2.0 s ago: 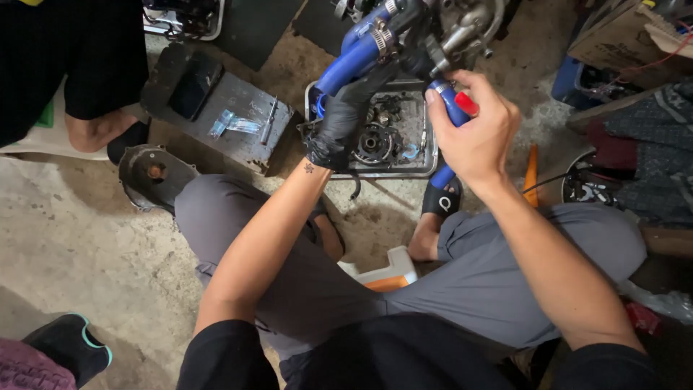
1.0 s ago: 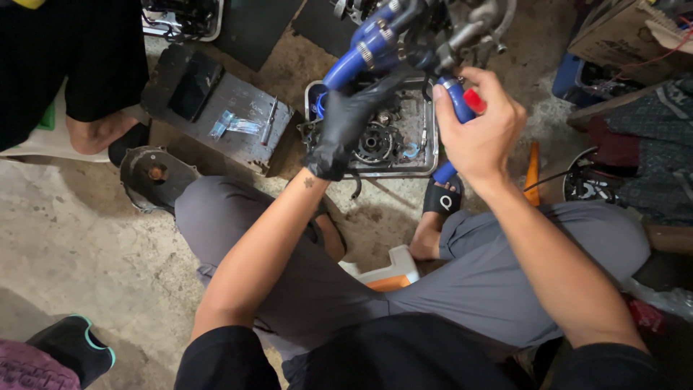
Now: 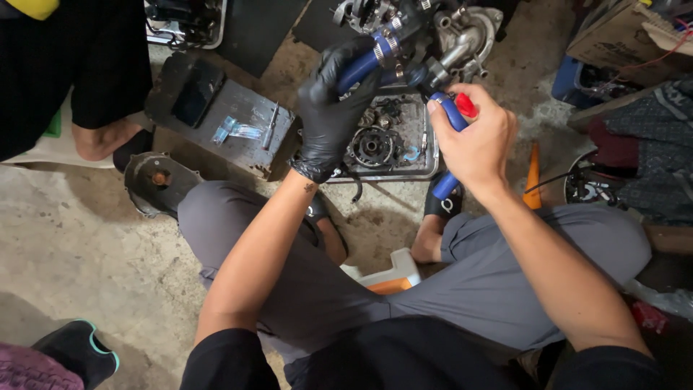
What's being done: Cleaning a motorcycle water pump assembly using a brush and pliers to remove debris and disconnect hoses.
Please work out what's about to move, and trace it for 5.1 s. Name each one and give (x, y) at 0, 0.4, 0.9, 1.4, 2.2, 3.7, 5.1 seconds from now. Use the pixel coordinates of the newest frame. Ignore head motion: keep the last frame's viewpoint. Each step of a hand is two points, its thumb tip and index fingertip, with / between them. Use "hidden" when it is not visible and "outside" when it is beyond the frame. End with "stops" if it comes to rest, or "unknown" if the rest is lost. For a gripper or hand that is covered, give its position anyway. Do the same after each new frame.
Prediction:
water pump assembly with blue hoses: (424, 63) (426, 67) (425, 67) (427, 67) (429, 68) (423, 70) (411, 71)
paintbrush with red-tipped handle: (466, 107) (464, 111) (466, 109) (473, 111) (478, 110) (466, 116) (454, 126)
left hand: (375, 69)/(363, 44) (368, 66)/(356, 51) (387, 68)/(365, 50) (389, 71)/(359, 61) (375, 65)/(363, 50) (378, 73)/(367, 59) (371, 74)/(363, 52)

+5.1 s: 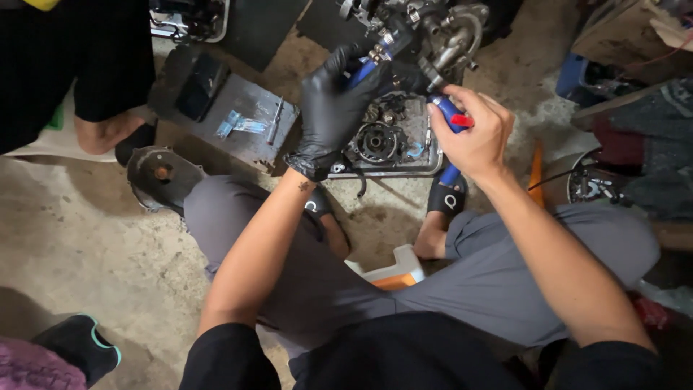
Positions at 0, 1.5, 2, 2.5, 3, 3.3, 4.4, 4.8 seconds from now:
water pump assembly with blue hoses: (422, 65) (428, 56) (420, 66) (410, 89) (410, 91) (409, 91) (416, 89) (418, 89)
paintbrush with red-tipped handle: (463, 121) (466, 128) (449, 122) (428, 128) (426, 131) (418, 130) (458, 123) (453, 125)
left hand: (383, 68)/(375, 46) (366, 61)/(374, 75) (393, 79)/(390, 77) (396, 87)/(386, 72) (384, 85)/(382, 66) (392, 98)/(392, 76) (418, 119)/(417, 94) (417, 121)/(416, 94)
right hand: (433, 104)/(445, 91) (438, 97)/(447, 91) (431, 108)/(434, 95) (409, 127)/(418, 112) (418, 131)/(419, 113) (404, 136)/(410, 123) (423, 113)/(424, 113) (422, 112)/(423, 114)

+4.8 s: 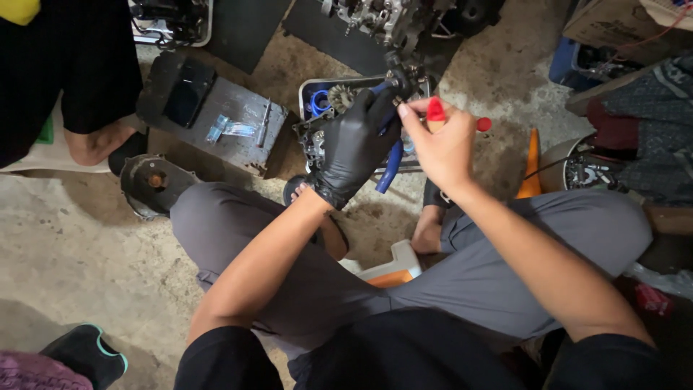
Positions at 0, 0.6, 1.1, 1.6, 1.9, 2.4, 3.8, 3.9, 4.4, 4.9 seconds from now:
water pump assembly with blue hoses: (398, 85) (399, 86) (399, 85) (400, 84) (396, 84) (397, 85) (398, 68) (399, 65) (397, 69) (386, 74)
paintbrush with red-tipped handle: (436, 119) (432, 123) (428, 126) (439, 122) (422, 127) (425, 121) (458, 118) (468, 114) (464, 125) (456, 131)
left hand: (401, 116)/(398, 89) (402, 115)/(398, 90) (400, 112)/(398, 90) (399, 115)/(400, 94) (398, 108)/(397, 89) (394, 115)/(393, 87) (258, 54)/(280, 56) (308, 72)/(317, 84) (346, 64)/(353, 45) (398, 92)/(396, 66)
right hand: (404, 108)/(405, 109) (403, 107)/(406, 108) (403, 106)/(406, 106) (405, 110)/(409, 106) (401, 104)/(402, 103) (404, 102)/(407, 108) (417, 115)/(420, 117) (423, 110)/(425, 114) (417, 115)/(420, 132) (405, 126)/(409, 143)

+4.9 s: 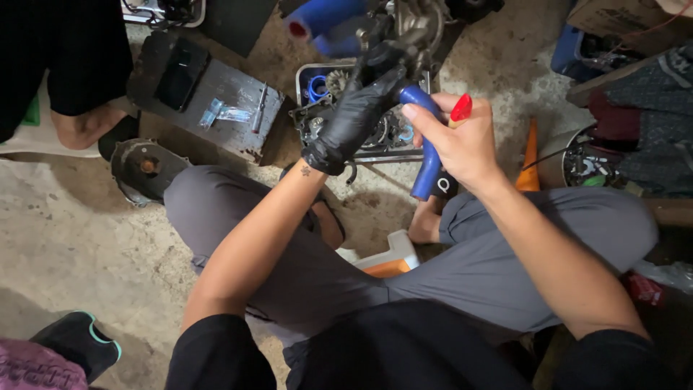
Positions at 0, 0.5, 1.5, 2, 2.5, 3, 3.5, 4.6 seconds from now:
water pump assembly with blue hoses: (388, 54) (380, 57) (383, 63) (378, 62) (369, 53) (370, 54) (362, 46) (366, 54)
paintbrush with red-tipped handle: (459, 115) (458, 103) (441, 85) (518, 42) (474, 82) (469, 70) (459, 99) (476, 93)
left hand: (399, 74)/(398, 47) (393, 75)/(393, 56) (400, 82)/(402, 80) (389, 82)/(402, 73) (374, 77)/(384, 57) (375, 78)/(389, 51) (378, 54)/(383, 40) (385, 78)/(390, 65)
right hand: (407, 109)/(410, 127) (425, 91)/(422, 102) (431, 84)/(429, 73) (524, 46)/(505, 32) (472, 75)/(454, 76) (471, 77)/(460, 60) (448, 107)/(441, 92) (480, 86)/(466, 83)

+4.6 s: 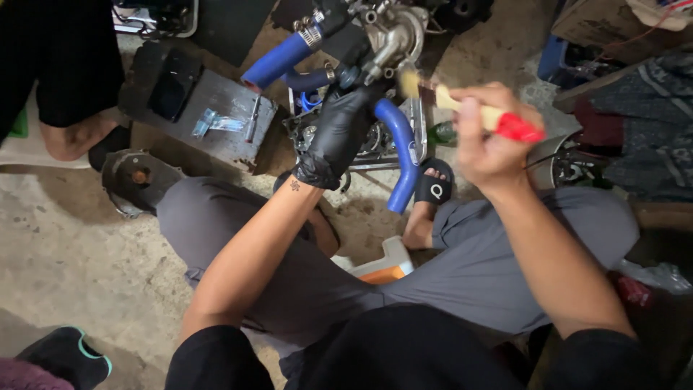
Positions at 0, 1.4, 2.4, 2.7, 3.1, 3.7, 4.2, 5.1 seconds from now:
water pump assembly with blue hoses: (360, 67) (375, 82) (383, 84) (388, 87) (391, 86) (387, 85) (381, 79) (384, 80)
paintbrush with red-tipped handle: (468, 107) (514, 46) (409, 115) (429, 109) (405, 128) (447, 107) (464, 98) (459, 100)
left hand: (379, 91)/(384, 78) (411, 109)/(402, 93) (413, 112)/(399, 104) (412, 117)/(400, 101) (409, 116)/(398, 103) (421, 121)/(409, 104) (405, 113)/(400, 93) (407, 115)/(400, 97)
right hand: (472, 100)/(458, 97) (524, 51)/(517, 39) (404, 133)/(398, 113) (430, 128)/(420, 101) (395, 139)/(392, 118) (446, 105)/(432, 99) (447, 106)/(446, 95) (444, 99)/(443, 90)

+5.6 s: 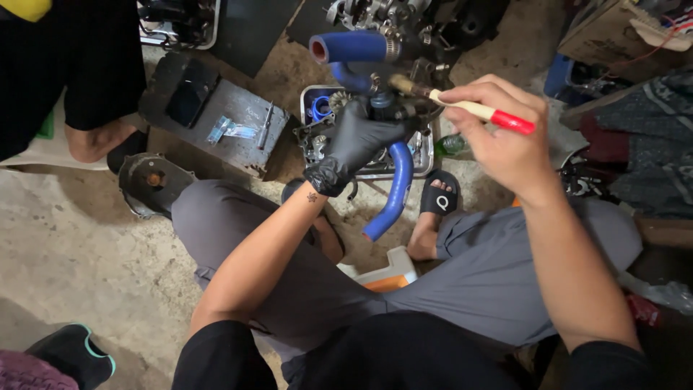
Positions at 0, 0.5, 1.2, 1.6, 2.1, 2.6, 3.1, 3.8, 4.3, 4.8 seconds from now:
water pump assembly with blue hoses: (390, 100) (395, 106) (411, 123) (409, 122) (411, 123) (409, 120) (393, 102) (394, 103) (386, 94) (384, 91)
paintbrush with red-tipped handle: (460, 103) (526, 77) (569, 77) (537, 86) (556, 78) (585, 78) (524, 121) (499, 96) (508, 131) (473, 119)
left hand: (415, 124)/(410, 108) (413, 130)/(412, 113) (420, 158)/(424, 134) (417, 153)/(419, 133) (419, 159)/(420, 131) (422, 156)/(420, 117) (412, 132)/(408, 114) (415, 134)/(413, 110) (404, 119)/(399, 98) (410, 119)/(400, 90)
right hand: (445, 107)/(445, 97) (537, 76)/(524, 69) (582, 84)/(565, 64) (529, 85)/(518, 80) (564, 65)/(551, 73) (628, 60)/(597, 74) (528, 119)/(515, 107) (490, 103)/(488, 85) (497, 126)/(483, 120) (460, 121)/(457, 111)

